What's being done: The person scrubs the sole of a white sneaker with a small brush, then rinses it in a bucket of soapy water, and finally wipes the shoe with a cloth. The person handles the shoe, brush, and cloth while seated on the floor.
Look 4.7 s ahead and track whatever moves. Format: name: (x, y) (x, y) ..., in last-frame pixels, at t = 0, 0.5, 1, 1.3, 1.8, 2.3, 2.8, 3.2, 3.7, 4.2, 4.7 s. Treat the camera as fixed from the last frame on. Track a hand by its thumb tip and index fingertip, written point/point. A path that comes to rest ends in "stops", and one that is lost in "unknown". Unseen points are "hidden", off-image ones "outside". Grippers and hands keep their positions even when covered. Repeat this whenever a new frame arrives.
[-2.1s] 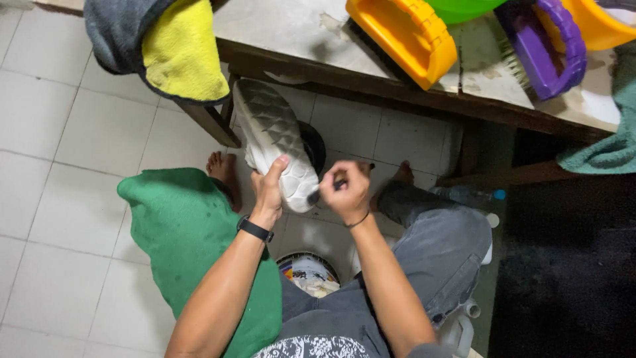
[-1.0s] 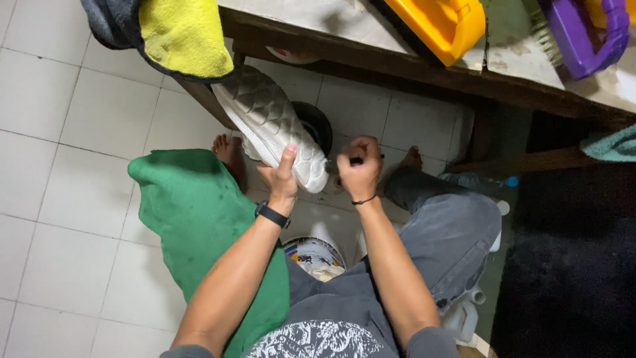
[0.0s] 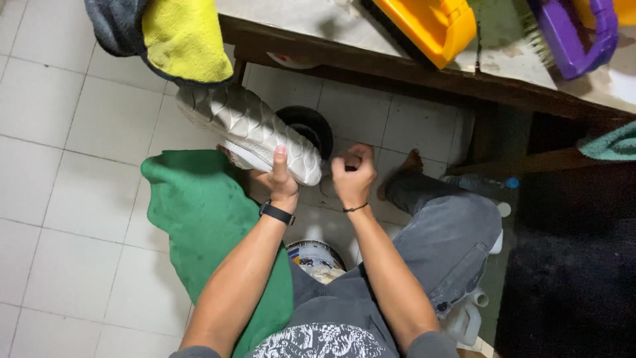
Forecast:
white sneaker: (252, 133) (249, 131) (248, 132) (245, 135) (248, 134) (249, 134) (252, 134) (264, 131) (276, 133) (283, 132) (286, 134)
small black brush: (348, 167) (348, 167) (347, 171) (339, 181) (339, 180) (340, 181) (341, 181) (349, 172) (350, 172) (354, 173) (356, 172)
left hand: (281, 147)/(259, 137) (276, 149)/(261, 142) (271, 140)/(263, 135) (263, 141)/(261, 138) (266, 143)/(262, 136) (264, 140)/(260, 132) (268, 139)/(266, 130) (271, 138)/(276, 134) (281, 134)/(289, 140) (287, 136)/(294, 141) (287, 133)/(298, 137)
right hand: (343, 157)/(350, 153) (344, 157)/(350, 153) (343, 159)/(348, 155) (331, 165)/(338, 165) (333, 167)/(337, 166) (335, 164)/(339, 164) (336, 166)/(340, 166) (344, 158)/(351, 157) (344, 157)/(349, 158) (349, 159)/(354, 160) (351, 158)/(356, 160)

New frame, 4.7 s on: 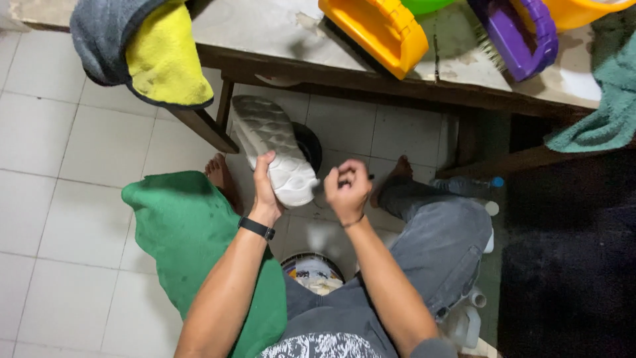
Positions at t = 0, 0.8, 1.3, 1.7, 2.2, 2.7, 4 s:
white sneaker: (273, 150) (277, 146) (287, 147) (278, 146) (248, 152) (250, 153) (267, 145)
small black brush: (342, 182) (357, 184) outside outside (358, 183) (325, 187) (342, 173)
left hand: (274, 148)/(286, 152) (271, 147)/(295, 142) (287, 162)/(312, 152) (281, 162)/(300, 149) (274, 170)/(269, 158) (280, 170)/(254, 152) (287, 169)/(280, 162)
right hand: (337, 169)/(341, 171) (364, 193)/(361, 180) outside outside (374, 196)/(362, 182) (314, 174)/(321, 180) (336, 165)/(343, 156)

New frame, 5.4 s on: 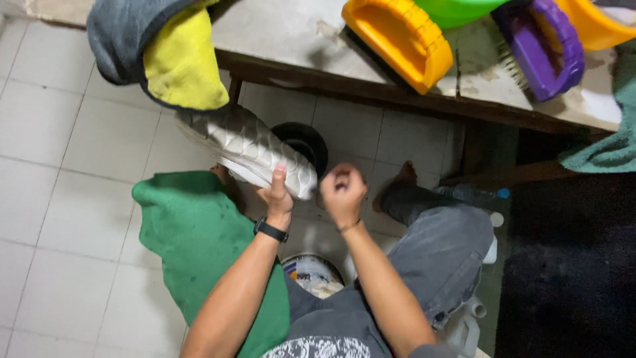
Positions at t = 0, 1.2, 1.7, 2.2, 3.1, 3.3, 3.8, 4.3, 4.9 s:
white sneaker: (253, 151) (248, 149) (265, 147) (275, 148) (267, 151) (267, 151) (272, 147) (278, 147) (281, 148)
left hand: (282, 167)/(267, 157) (269, 158)/(274, 160) (281, 156)/(285, 164) (285, 158)/(290, 170) (276, 152)/(283, 155) (274, 153)/(280, 157) (285, 161)/(287, 167) (289, 171)/(282, 167) (295, 170)/(285, 165)

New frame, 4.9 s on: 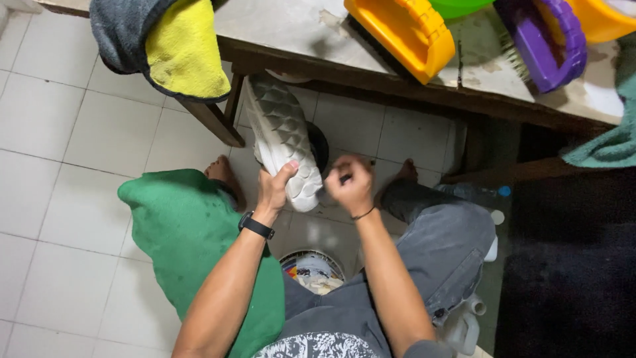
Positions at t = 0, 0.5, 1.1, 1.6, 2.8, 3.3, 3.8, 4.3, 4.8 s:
white sneaker: (283, 142) (279, 142) (291, 144) (299, 149) (289, 146) (291, 146) (280, 142) (279, 140) (275, 144)
small black brush: (344, 179) (345, 177) (351, 172) (351, 174) (349, 173) (352, 169) (353, 171) (349, 171) (345, 175)
left hand: (297, 164)/(287, 160) (295, 163)/(283, 157) (304, 169)/(297, 163) (312, 169)/(305, 173) (302, 166)/(294, 169) (303, 162)/(297, 171) (301, 170)/(290, 162) (304, 171)/(289, 155) (300, 169)/(284, 152)
right hand: (335, 170)/(336, 167) (337, 167)/(338, 165) (346, 166)/(349, 157) (345, 165)/(347, 157) (342, 164)/(346, 158) (346, 157)/(351, 151) (345, 160)/(351, 151) (341, 164)/(348, 157) (338, 165)/(343, 159)

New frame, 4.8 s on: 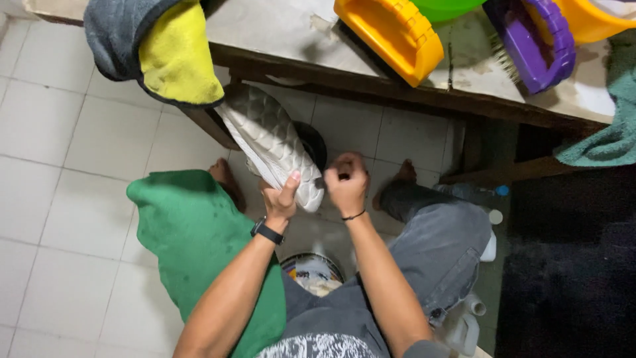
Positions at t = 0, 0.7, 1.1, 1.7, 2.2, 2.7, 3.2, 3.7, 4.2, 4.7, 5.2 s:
white sneaker: (271, 147) (274, 141) (277, 147) (282, 149) (290, 150) (279, 148) (268, 145) (263, 148) (249, 152) stops
small black brush: (342, 177) (337, 177) (334, 185) (349, 173) (349, 172) (346, 172) (336, 181) (333, 183) (331, 187) stops
left hand: (296, 172)/(281, 154) (299, 173)/(290, 162) (304, 173)/(293, 164) (300, 174)/(293, 167) (301, 167)/(294, 163) (295, 164)/(283, 153) (287, 161)/(279, 154) (279, 166)/(275, 162) (264, 166)/(255, 151) (274, 170)/(250, 155) (280, 167)/(256, 150)
right hand: (335, 167)/(339, 161) (332, 166)/(335, 163) (324, 175)/(327, 174) (344, 164)/(349, 159) (344, 161)/(348, 156) (342, 166)/(345, 158) (329, 171)/(331, 168) (324, 173)/(325, 171) (321, 175)/(324, 175) (321, 178)/(322, 177) (324, 177)/(327, 174)

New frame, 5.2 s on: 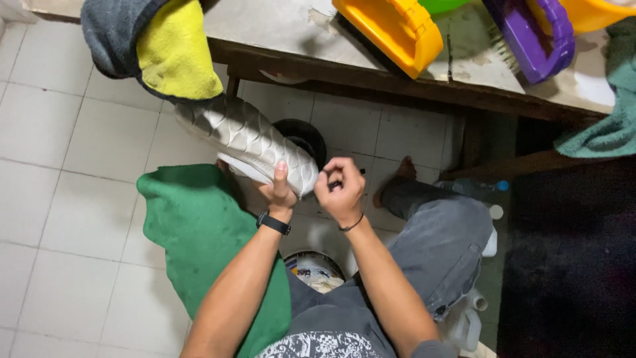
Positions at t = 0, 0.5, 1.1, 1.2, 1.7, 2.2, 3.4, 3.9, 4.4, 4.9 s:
white sneaker: (250, 145) (240, 146) (249, 146) (251, 145) (270, 149) (270, 150) (308, 156) (315, 160) (288, 137) (291, 141)
small black brush: (334, 185) (332, 184) (349, 173) (339, 182) (333, 189) (335, 185) outside outside hidden hidden
left hand: (280, 163)/(255, 147) (263, 163)/(252, 153) (261, 154)/(259, 145) (264, 150)/(271, 145) (283, 155)/(282, 152) (279, 160)/(281, 156) (316, 170)/(269, 158) (315, 163)/(306, 166) (282, 123)/(272, 126) (277, 118)/(278, 130)
right hand: (324, 172)/(327, 169) (322, 172)/(325, 171) (343, 165)/(350, 158) (334, 167)/(336, 166) (322, 179)/(323, 178) (327, 175)/(330, 171) outside (372, 191)/(375, 185) (334, 213)/(343, 190) (312, 193)/(335, 182)

